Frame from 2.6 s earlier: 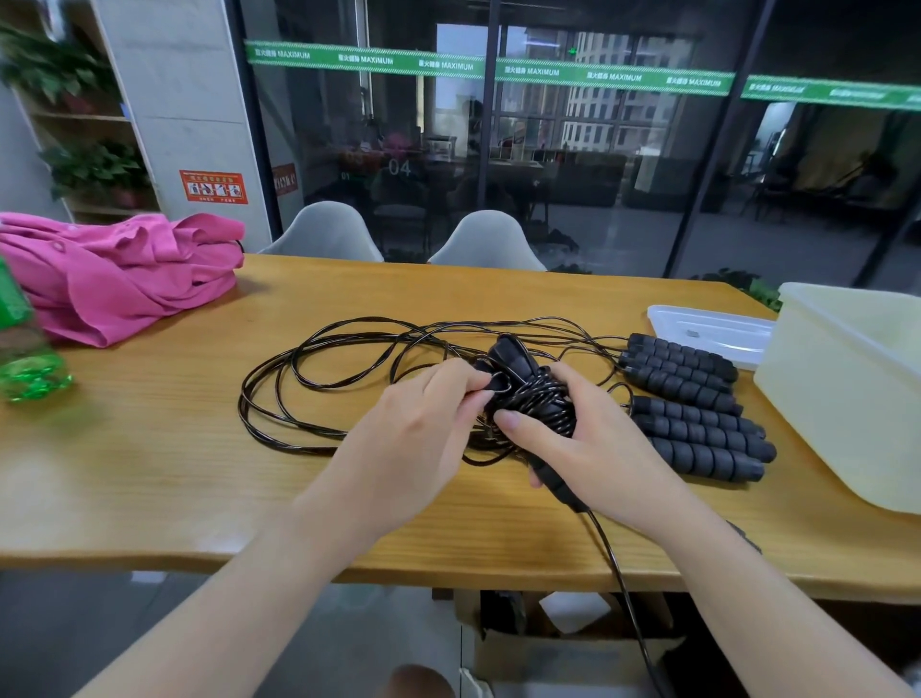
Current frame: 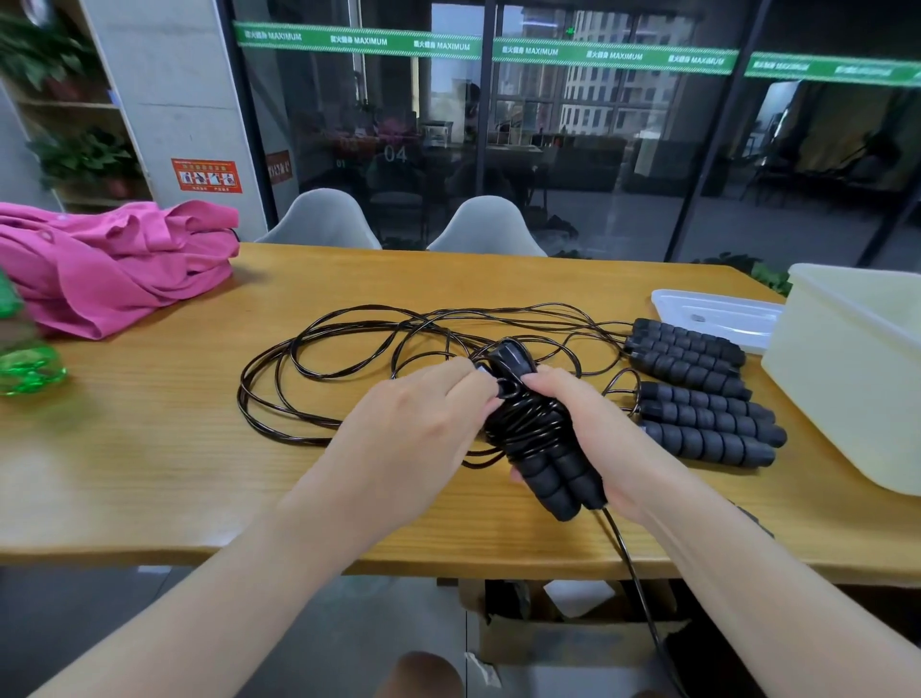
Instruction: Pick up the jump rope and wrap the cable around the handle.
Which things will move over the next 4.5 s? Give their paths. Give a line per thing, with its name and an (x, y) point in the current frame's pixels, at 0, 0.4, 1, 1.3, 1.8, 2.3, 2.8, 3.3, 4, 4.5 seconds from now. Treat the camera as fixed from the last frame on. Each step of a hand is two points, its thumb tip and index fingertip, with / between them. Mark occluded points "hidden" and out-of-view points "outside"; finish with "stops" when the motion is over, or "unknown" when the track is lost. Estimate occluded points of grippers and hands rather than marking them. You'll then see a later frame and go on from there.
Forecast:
black jump rope with foam handles: (532, 427) (527, 443) (533, 428) (530, 427) (529, 426) (511, 436) (504, 439) (541, 435) (881, 272) (892, 314)
left hand: (488, 395)/(485, 397) (485, 408)/(477, 408) (486, 408)/(480, 401) (485, 414)/(478, 403) (480, 420)/(483, 401) (475, 431)/(469, 428) (482, 362)/(469, 379) (540, 339)/(522, 360) (827, 299)/(823, 247) (843, 364)/(843, 312)
right hand: (531, 373)/(545, 384) (508, 425)/(516, 438) (497, 426)/(502, 404) (489, 428)/(499, 407) (482, 442)/(496, 416) (471, 465)/(483, 431) (467, 467)/(473, 422) (494, 448)/(500, 413) (840, 243)/(801, 258) (828, 298)/(815, 319)

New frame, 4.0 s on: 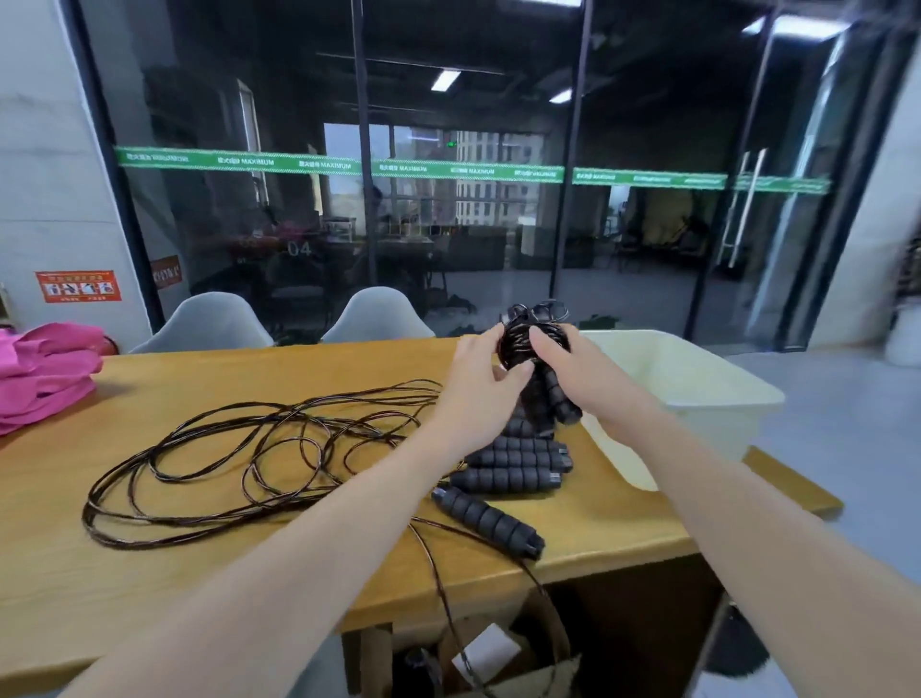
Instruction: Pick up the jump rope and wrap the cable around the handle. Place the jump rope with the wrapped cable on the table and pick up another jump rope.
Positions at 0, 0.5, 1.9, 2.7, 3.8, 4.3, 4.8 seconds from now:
black jump rope with foam handles: (530, 345) (571, 366) (585, 437) (575, 438) stops
black jump rope with foam handles: (486, 518) (486, 518) (486, 518) (469, 490) (441, 343) (429, 317) (440, 299)
left hand: (526, 362)/(523, 329) (568, 402)/(566, 366) (498, 402)/(499, 399) (437, 490)/(471, 469) (378, 374)/(371, 366) (383, 351)/(367, 348) (367, 296)/(371, 308)
right hand: (532, 325)/(527, 334) (558, 357)/(558, 372) (568, 404)/(586, 412) (471, 517)/(479, 477) (453, 364)/(459, 337) (443, 351)/(442, 333) (429, 324)/(429, 318)

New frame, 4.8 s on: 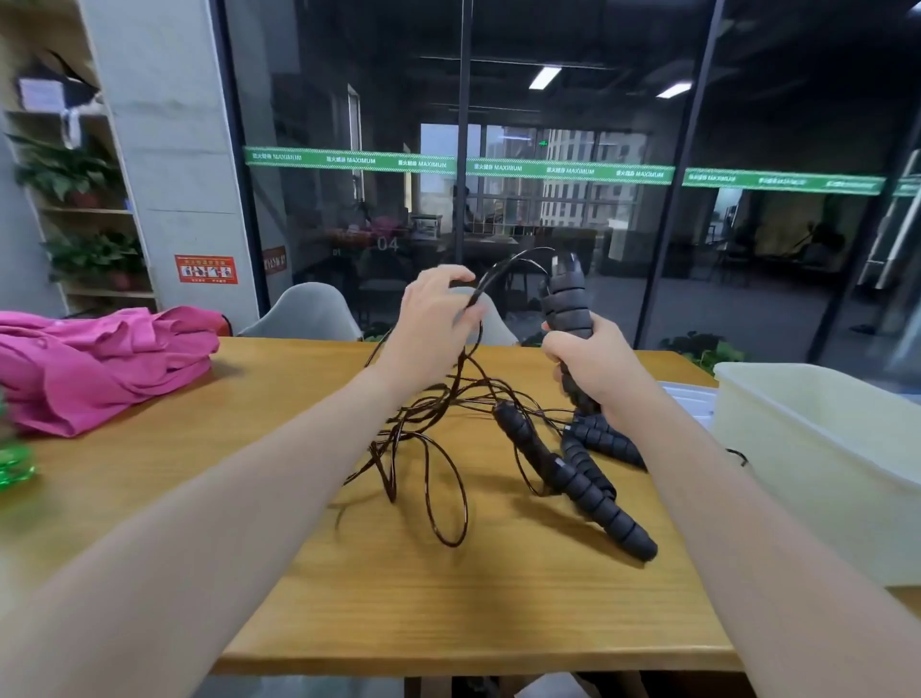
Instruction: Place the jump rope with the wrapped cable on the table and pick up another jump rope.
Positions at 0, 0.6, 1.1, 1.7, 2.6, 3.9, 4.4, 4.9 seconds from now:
black jump rope with foam handles: (570, 319) (480, 316) (535, 221) (430, 349) (402, 389) (440, 378) (477, 386) (402, 455)
left hand: (475, 305)/(478, 319) (446, 204)/(460, 236) (448, 309)/(470, 328) (354, 199)/(369, 205) (342, 322)/(348, 341) (399, 413)/(398, 466) (349, 400)/(355, 445) (431, 391)/(395, 409)
right hand: (543, 343)/(544, 336) (445, 313)/(431, 303) (498, 193)/(499, 198) (402, 337)/(372, 338) (364, 414)/(330, 409) (410, 403)/(393, 387) (450, 418)/(444, 404) (425, 511)/(451, 500)

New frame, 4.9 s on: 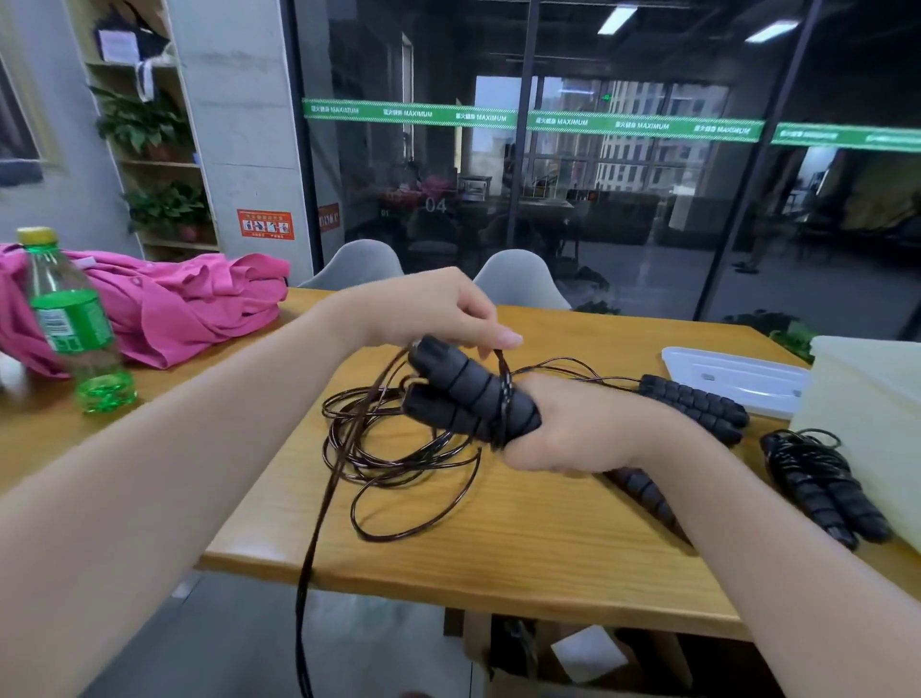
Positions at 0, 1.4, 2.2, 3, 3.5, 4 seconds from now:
black jump rope with foam handles: (482, 403) (506, 363) (492, 409) (502, 435) (544, 385) (536, 388)
left hand: (519, 340)/(478, 357) (479, 356)/(476, 377) (502, 348)/(460, 380) (516, 395)/(462, 416) (523, 342)/(499, 385) (562, 409)/(530, 426)
right hand: (510, 458)/(537, 450) (509, 399)/(508, 376) (507, 435)/(503, 400) (522, 446)/(501, 402) (545, 418)/(541, 380) (550, 416)/(563, 397)

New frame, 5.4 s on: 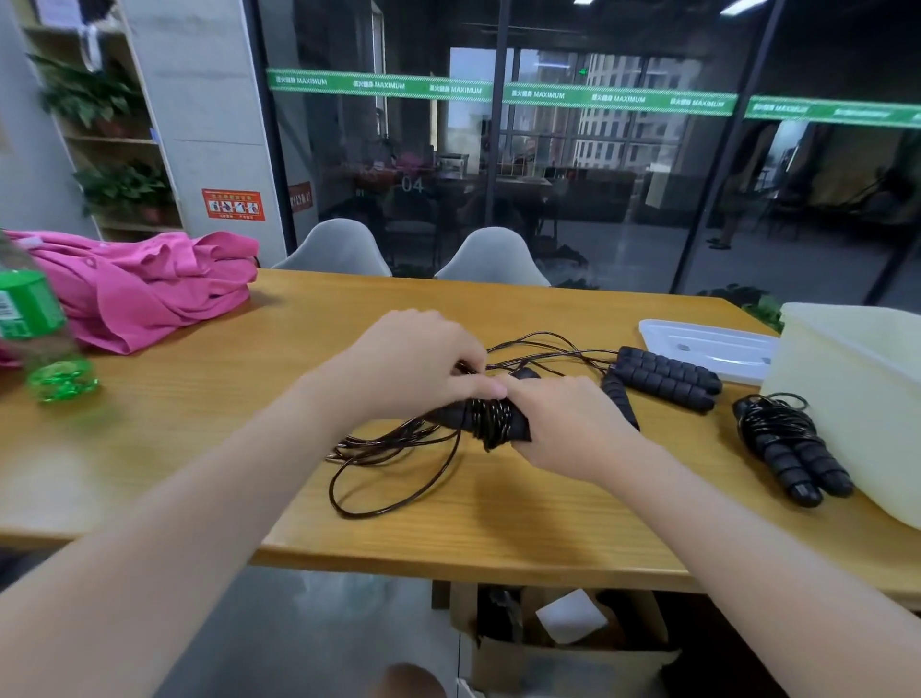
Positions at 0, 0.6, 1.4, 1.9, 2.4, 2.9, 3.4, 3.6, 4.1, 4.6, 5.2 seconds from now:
black jump rope with foam handles: (492, 417) (508, 383) (514, 359) (517, 385) (515, 380) (483, 393) (492, 399) (489, 397) (507, 398) (499, 410) (499, 406)
left hand: (512, 381)/(463, 386) (473, 366)/(456, 395) (444, 374)/(434, 423) (427, 370)/(426, 412) (448, 389)/(451, 431) (468, 352)/(446, 411) (455, 351)/(465, 385) (445, 354)/(449, 370) (458, 378)/(455, 386) (458, 380)/(459, 382) (467, 359)/(444, 340)
right hand: (507, 422)/(490, 384) (505, 415)/(495, 354) (513, 403)/(517, 390) (497, 441)/(516, 429) (526, 420)/(521, 401) (487, 440)/(523, 370) (461, 401)/(459, 374) (463, 395)/(460, 372) (482, 399)/(481, 370) (465, 418)/(468, 370) (480, 402)/(467, 383)

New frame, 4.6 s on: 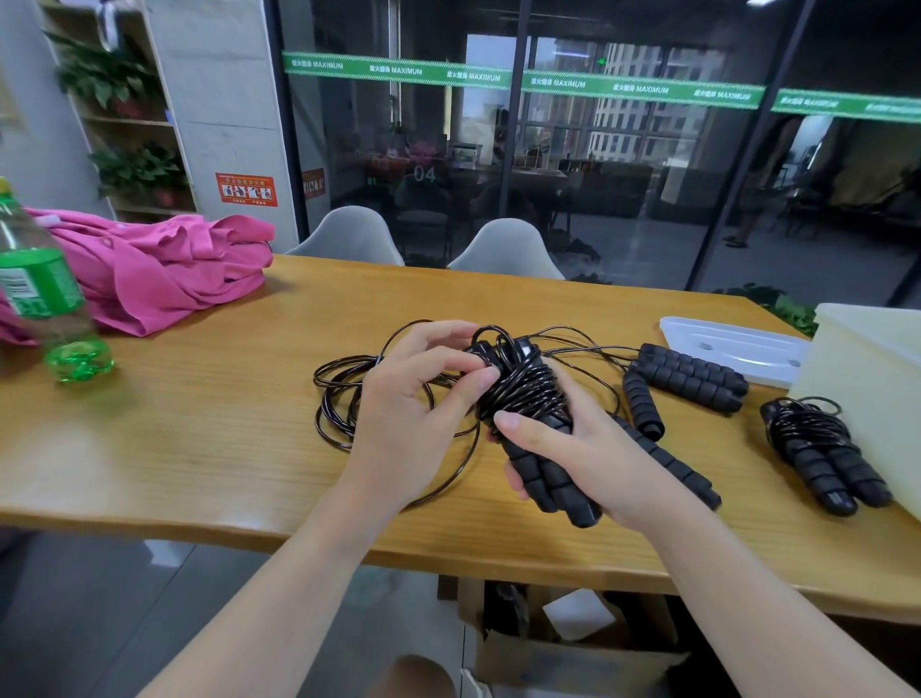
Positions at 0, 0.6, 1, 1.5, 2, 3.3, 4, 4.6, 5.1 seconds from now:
black jump rope with foam handles: (530, 406) (532, 402) (555, 386) (550, 390) (549, 391) (521, 414) (519, 426) (533, 412) (529, 410)
left hand: (487, 374)/(488, 375) (499, 352)/(476, 332) (471, 364)/(485, 370) (486, 385)/(499, 392) (505, 405)/(505, 388) (485, 375)/(470, 379) (479, 392)/(486, 406) (473, 401)/(471, 361) (495, 378)/(493, 366)
right hand: (495, 413)/(497, 363) (513, 397)/(497, 377) (552, 360)/(500, 370) (546, 357)/(491, 376) (542, 346)/(495, 382) (492, 403)/(487, 391) (484, 428)/(486, 407) (513, 404)/(490, 404) (515, 386)/(485, 392)

